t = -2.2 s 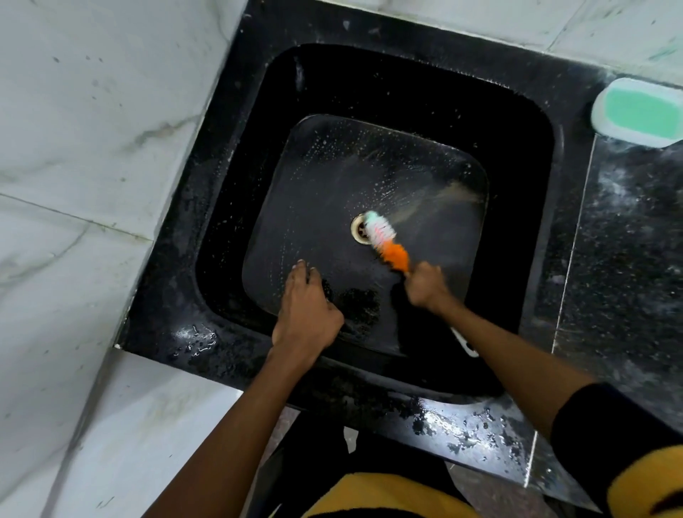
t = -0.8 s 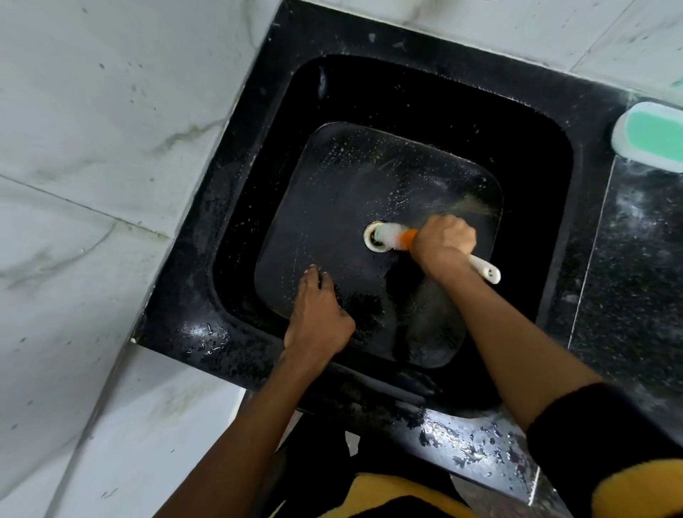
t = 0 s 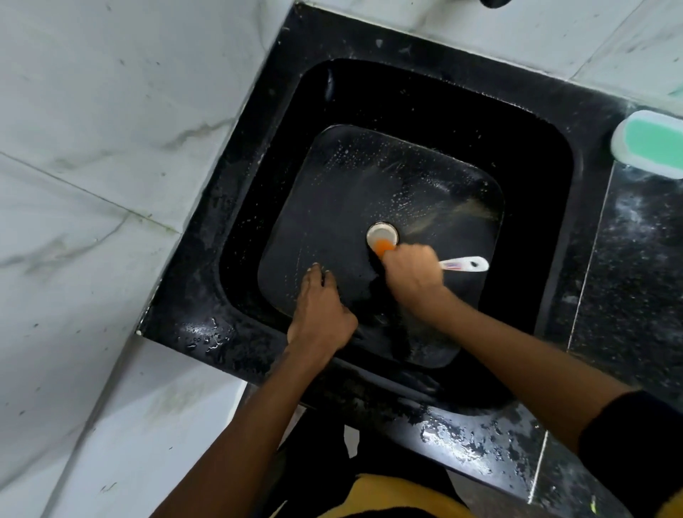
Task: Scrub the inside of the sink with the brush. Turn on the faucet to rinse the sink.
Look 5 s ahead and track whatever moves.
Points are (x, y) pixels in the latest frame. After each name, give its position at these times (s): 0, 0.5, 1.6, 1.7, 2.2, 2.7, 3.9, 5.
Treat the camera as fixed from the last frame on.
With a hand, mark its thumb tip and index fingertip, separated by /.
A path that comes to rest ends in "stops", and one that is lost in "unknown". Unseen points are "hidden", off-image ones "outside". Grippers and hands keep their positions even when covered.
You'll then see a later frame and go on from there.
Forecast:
orange and white bottle brush: (418, 262) (431, 277) (440, 269) (426, 276) (418, 279) (466, 292) (428, 286) (397, 236)
left hand: (338, 306)/(322, 269) (338, 306)/(322, 268) (339, 309)/(322, 269) (341, 309)/(324, 270) (342, 310)/(326, 271) (343, 310)/(328, 272) (407, 330)/(415, 336) (365, 281)/(377, 278)
right hand: (394, 257)/(392, 260) (415, 273)/(412, 269) (439, 269)/(441, 269) (425, 275)/(424, 275) (424, 273)/(425, 274) (463, 288)/(469, 292) (427, 278)/(415, 274) (383, 247)/(382, 252)

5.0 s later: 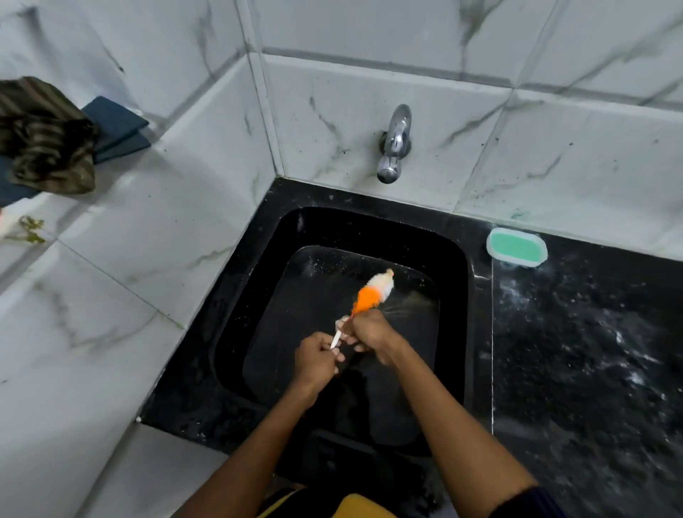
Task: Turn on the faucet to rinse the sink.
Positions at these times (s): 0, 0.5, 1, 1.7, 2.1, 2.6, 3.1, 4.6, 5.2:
orange and white bottle brush: (351, 317) (313, 321) (293, 331) (280, 344) (276, 346) (275, 347) (270, 345) (261, 345) (267, 341)
left hand: (331, 355)/(339, 351) (296, 356)/(302, 353) (278, 364)/(287, 362) (267, 383)/(274, 378) (264, 385)/(271, 381) (264, 385)/(271, 381) (257, 386)/(264, 381) (245, 383)/(252, 379) (250, 379)/(258, 374)
right hand: (342, 327)/(341, 331) (390, 152)/(382, 151) (365, 189)/(365, 198) (370, 262)/(369, 256) (365, 266)/(354, 263) (359, 237)/(342, 243) (377, 259)/(374, 252) (356, 227)/(340, 214) (364, 206)/(348, 201)

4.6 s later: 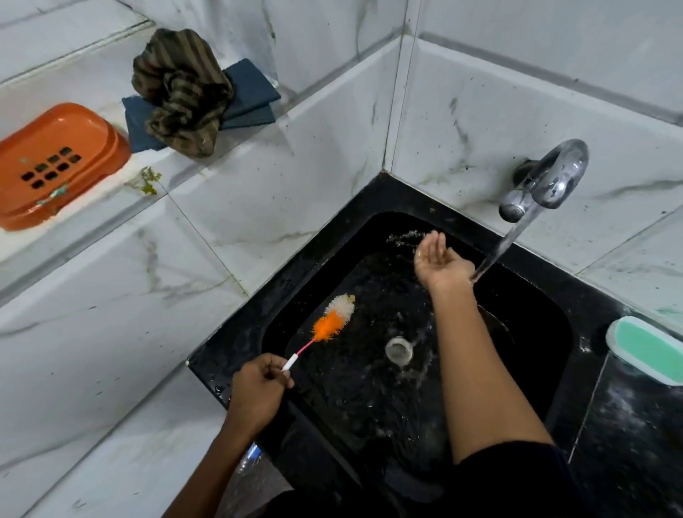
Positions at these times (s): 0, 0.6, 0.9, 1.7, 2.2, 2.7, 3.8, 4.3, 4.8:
orange and white bottle brush: (311, 343) (317, 341) (317, 341) (305, 344) (303, 345) (306, 346) (312, 346) (311, 341) (330, 238)
left hand: (284, 373)/(291, 374) (289, 372)/(299, 371) (290, 372)/(299, 371) (277, 377)/(288, 370) (274, 379)/(285, 378) (277, 381)/(287, 379) (281, 380)/(292, 378) (282, 372)/(292, 372) (304, 248)/(310, 247)
right hand: (450, 256)/(438, 237) (469, 237)/(452, 225) (469, 275)/(465, 259) (460, 272)/(459, 255) (420, 213)/(403, 203) (451, 291)/(457, 281) (424, 234)/(408, 222) (457, 301)/(459, 291) (450, 306)/(441, 297)

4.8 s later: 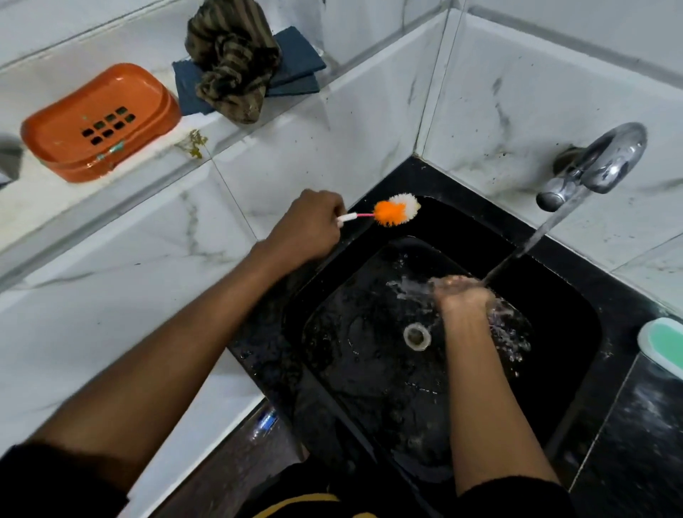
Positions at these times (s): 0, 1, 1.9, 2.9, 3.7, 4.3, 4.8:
orange and white bottle brush: (361, 216) (380, 200) (370, 218) (362, 226) (362, 236) (362, 247) (371, 255)
left hand: (334, 224)/(340, 224) (355, 198)/(361, 196) (340, 214)/(348, 215) (335, 224)/(342, 223) (335, 234)/(342, 236) (335, 246)/(343, 248) (343, 254)/(351, 256)
right hand: (474, 294)/(467, 284) (433, 262)/(417, 253) (393, 271)/(382, 264) (336, 310)/(317, 320) (428, 305)/(420, 304) (460, 300)/(465, 296) (403, 383)/(397, 397)

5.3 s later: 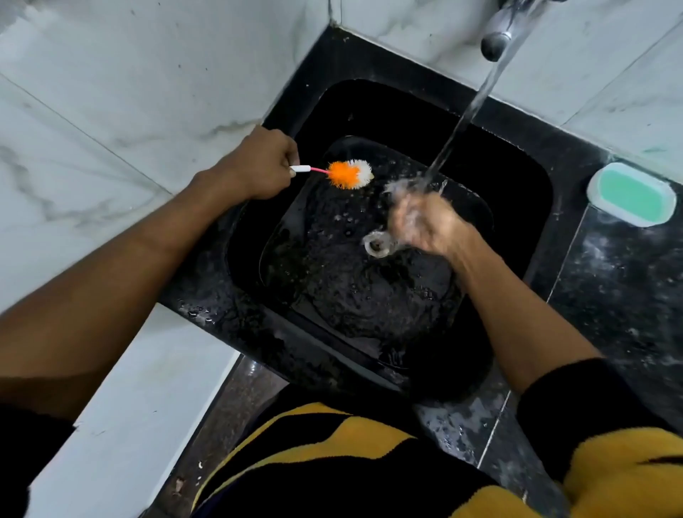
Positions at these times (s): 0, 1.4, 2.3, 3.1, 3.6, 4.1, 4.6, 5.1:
orange and white bottle brush: (316, 170) (337, 173) (327, 165) (321, 164) (323, 163) (319, 165) (305, 166) (305, 165)
left hand: (285, 172)/(293, 174) (308, 176)/(314, 175) (297, 168)/(306, 168) (291, 167)/(298, 167) (292, 167)/(301, 168) (287, 170)/(297, 171) (273, 171)/(281, 172) (272, 171)/(282, 173)
right hand: (396, 204)/(395, 204) (484, 225)/(476, 238) (517, 208)/(519, 191) (487, 218)/(494, 209) (573, 144)/(565, 143) (523, 163)/(507, 156) (412, 196)/(418, 191) (477, 153)/(468, 138)

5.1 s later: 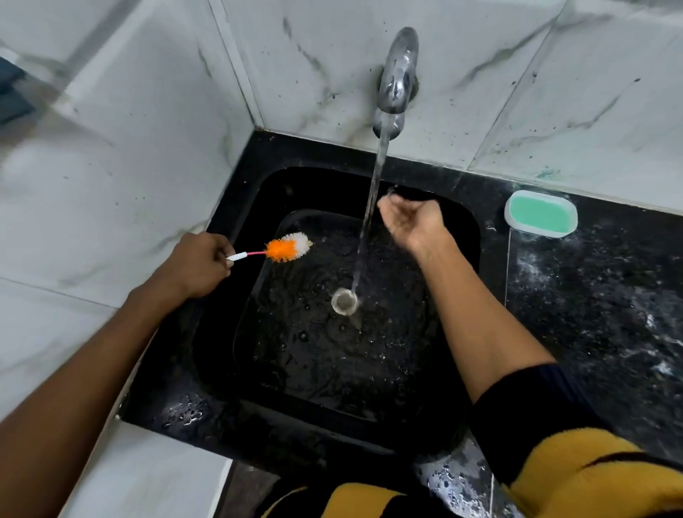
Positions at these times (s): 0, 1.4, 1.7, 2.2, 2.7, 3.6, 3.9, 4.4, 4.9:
orange and white bottle brush: (253, 253) (251, 260) (239, 268) (235, 271) (223, 282) (222, 306) (226, 309) (229, 316) (227, 322)
left hand: (223, 266)/(232, 265) (223, 272)/(231, 271) (209, 282)/(219, 280) (206, 288)/(215, 284) (194, 301)/(204, 297) (202, 338)/(209, 336) (206, 341)/(213, 339) (210, 348)/(216, 346) (209, 354)/(215, 352)
right hand: (403, 208)/(390, 199) (367, 252)/(357, 247) (365, 219)/(347, 218) (369, 208)/(348, 203) (375, 231)/(365, 226) (292, 305)/(281, 312) (320, 342)/(313, 355) (339, 295)/(332, 303) (368, 281)/(355, 283)

